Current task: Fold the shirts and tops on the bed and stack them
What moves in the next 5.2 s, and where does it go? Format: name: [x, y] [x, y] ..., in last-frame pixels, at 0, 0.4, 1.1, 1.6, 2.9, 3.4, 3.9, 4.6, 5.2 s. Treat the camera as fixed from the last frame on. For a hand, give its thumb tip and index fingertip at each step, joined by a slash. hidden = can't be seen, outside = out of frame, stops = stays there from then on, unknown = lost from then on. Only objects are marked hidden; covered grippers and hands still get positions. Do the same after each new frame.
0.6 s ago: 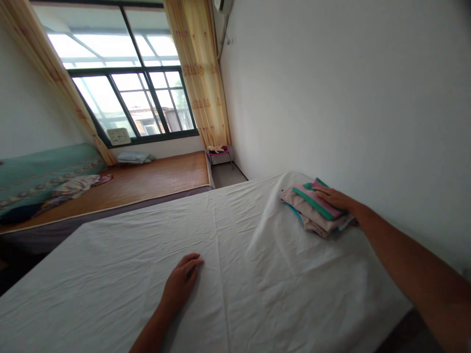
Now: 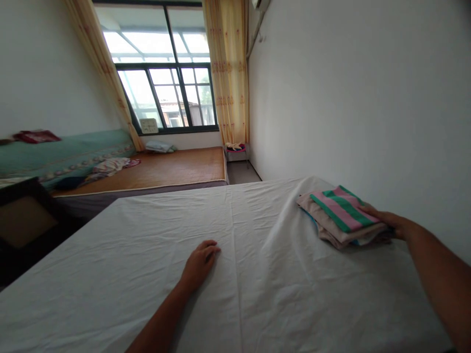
pink and green striped shirt: [341, 210] [292, 205] [186, 308] [94, 262] [31, 337] hidden hidden hidden hidden
beige top: [335, 231] [300, 244] [206, 313] [109, 271] [60, 273] outside outside hidden hidden
turquoise shirt: [353, 242] [294, 168] [219, 255] [185, 221] [182, 246] [176, 251] [152, 263] [163, 298] [149, 303]
pale pink top: hidden hidden [219, 236] [160, 263] hidden hidden [199, 268] [199, 268] [190, 250]
brown and pink patterned top: hidden hidden [246, 230] [170, 266] [176, 292] stops
left hand: [213, 254]/[221, 252] [212, 252]/[219, 248] [202, 259]/[210, 250] [100, 213]/[111, 213] [15, 207]/[23, 204] [70, 264]/[69, 265] [7, 275]/[14, 269] [148, 309]/[152, 309] [42, 302]/[46, 297]
right hand: [359, 203]/[361, 216] [311, 181]/[308, 173] [232, 252]/[229, 241] [201, 197]/[204, 195] [189, 209]/[189, 209] [153, 194]/[153, 194] [167, 207]/[172, 207] [199, 246]/[200, 243] [199, 245]/[198, 240]

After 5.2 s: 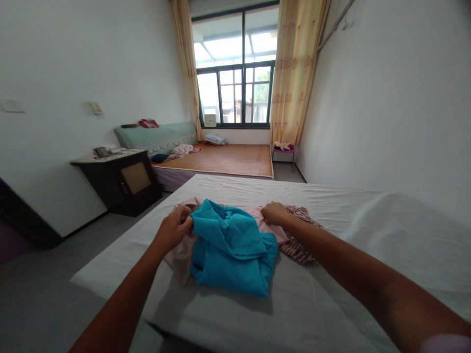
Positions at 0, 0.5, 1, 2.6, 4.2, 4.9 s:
pink and green striped shirt: hidden hidden hidden [227, 243] [240, 234] [240, 234]
beige top: [181, 255] [181, 255] [181, 255] [209, 253] [196, 230] [196, 230]
turquoise shirt: [233, 249] [216, 231] [224, 244] [192, 222] [256, 200] [351, 239]
pale pink top: [266, 222] [249, 159] [251, 225] [251, 225] hidden [236, 205]
brown and pink patterned top: [300, 238] [300, 238] [300, 238] [239, 199] hidden [244, 192]
left hand: [194, 218]/[192, 216] [170, 166]/[166, 164] [207, 208]/[203, 191] [195, 228]/[193, 221] [207, 211]/[212, 204] [250, 229]/[254, 220]
right hand: [268, 221]/[266, 217] [249, 154]/[249, 153] [271, 206]/[270, 204] [248, 214]/[250, 213] [297, 179]/[301, 172] [339, 214]/[335, 203]

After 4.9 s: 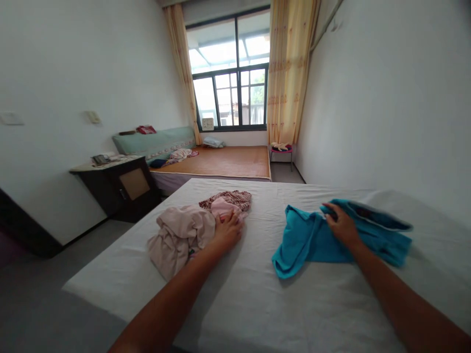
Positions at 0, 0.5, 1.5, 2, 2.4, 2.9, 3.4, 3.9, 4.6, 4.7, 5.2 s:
turquoise shirt: [335, 238] [336, 233] [336, 233] [329, 219] [306, 218] [290, 212] [303, 213] [315, 257] [308, 249] [306, 248] [303, 249]
pale pink top: [224, 208] [178, 200] [184, 201] stops
left hand: [241, 231]/[245, 222] [191, 203]/[196, 200] [251, 218]/[254, 215] [264, 203]/[264, 207] [231, 193]/[236, 190] [261, 227]/[264, 222] [255, 225]/[259, 225] [248, 211]/[249, 210] [225, 218]/[229, 211] [224, 221]/[229, 214] [226, 222]/[231, 215]
right hand: [328, 213]/[324, 203] [321, 224]/[316, 215] [329, 215]/[329, 207] [388, 214]/[390, 214] unknown

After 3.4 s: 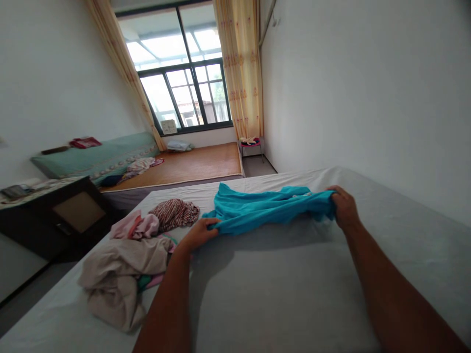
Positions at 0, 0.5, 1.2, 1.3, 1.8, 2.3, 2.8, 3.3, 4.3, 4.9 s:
turquoise shirt: [265, 208] [281, 248] [273, 243] [272, 242] [272, 242] [274, 243] [271, 242] [271, 235] [271, 224] [266, 235]
left hand: [218, 234]/[223, 232] [210, 221]/[212, 218] [188, 233]/[193, 223] [188, 237]/[193, 227] [190, 237]/[196, 228] [191, 258]/[203, 255] [188, 287]/[201, 278] [190, 252]/[192, 245] [206, 233]/[205, 229] [193, 254]/[190, 257]
right hand: [327, 196]/[319, 197] [330, 197]/[326, 201] [317, 214]/[315, 206] [317, 214]/[315, 207] [329, 207]/[325, 200] [362, 260]/[351, 257] [371, 289]/[357, 280] [361, 228]/[357, 225] [337, 227]/[340, 217] [360, 232]/[356, 226]

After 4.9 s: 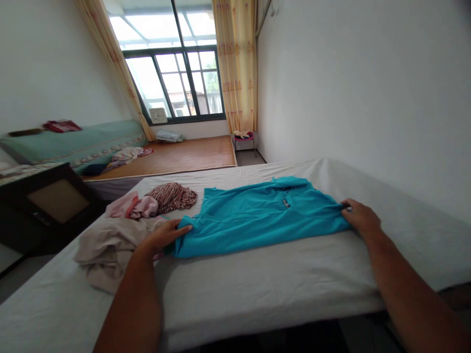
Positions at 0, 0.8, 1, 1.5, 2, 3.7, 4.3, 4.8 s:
pink and green striped shirt: [160, 255] [160, 255] [160, 255] [160, 255] [160, 255] [157, 230] [151, 230] [156, 214]
beige top: [112, 249] [112, 249] [112, 249] [112, 249] [91, 242] [95, 251] stops
pale pink top: [132, 207] [132, 207] [132, 207] [132, 207] [115, 207] [109, 208] stops
brown and pink patterned top: [174, 197] [174, 197] [174, 197] [174, 197] [162, 195] stops
left hand: [194, 228]/[191, 233] [216, 210]/[216, 204] [216, 208]/[217, 195] [187, 206]/[189, 201] [155, 209]/[162, 204] [170, 207]/[167, 206] [196, 205]/[197, 207] [177, 217]/[179, 210]
right hand: [344, 210]/[341, 206] [313, 208]/[310, 202] [314, 208]/[310, 202] stops

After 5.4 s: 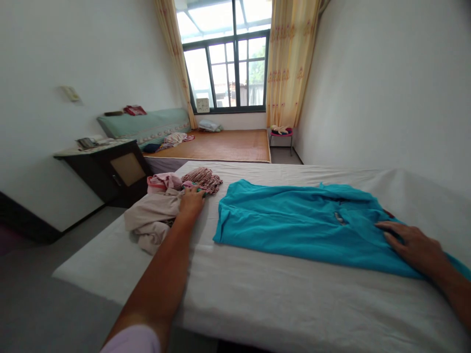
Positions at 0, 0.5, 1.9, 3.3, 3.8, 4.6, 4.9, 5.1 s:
pink and green striped shirt: [193, 190] [202, 197] stops
turquoise shirt: [316, 224] [318, 223] [301, 220] [293, 228] [290, 233] [303, 234] [299, 234] [296, 232]
left hand: [203, 197]/[206, 190] [224, 233]/[219, 234] [230, 242]/[235, 232] [217, 214]/[215, 215] [239, 187]/[236, 179] [232, 210]/[239, 206] [233, 213]/[241, 200] [232, 212]/[238, 196]
right hand: [384, 232]/[376, 225] [384, 232]/[375, 224] [412, 240]/[403, 235] [388, 211]/[381, 210] [348, 195]/[350, 192] [401, 208]/[389, 204] unknown

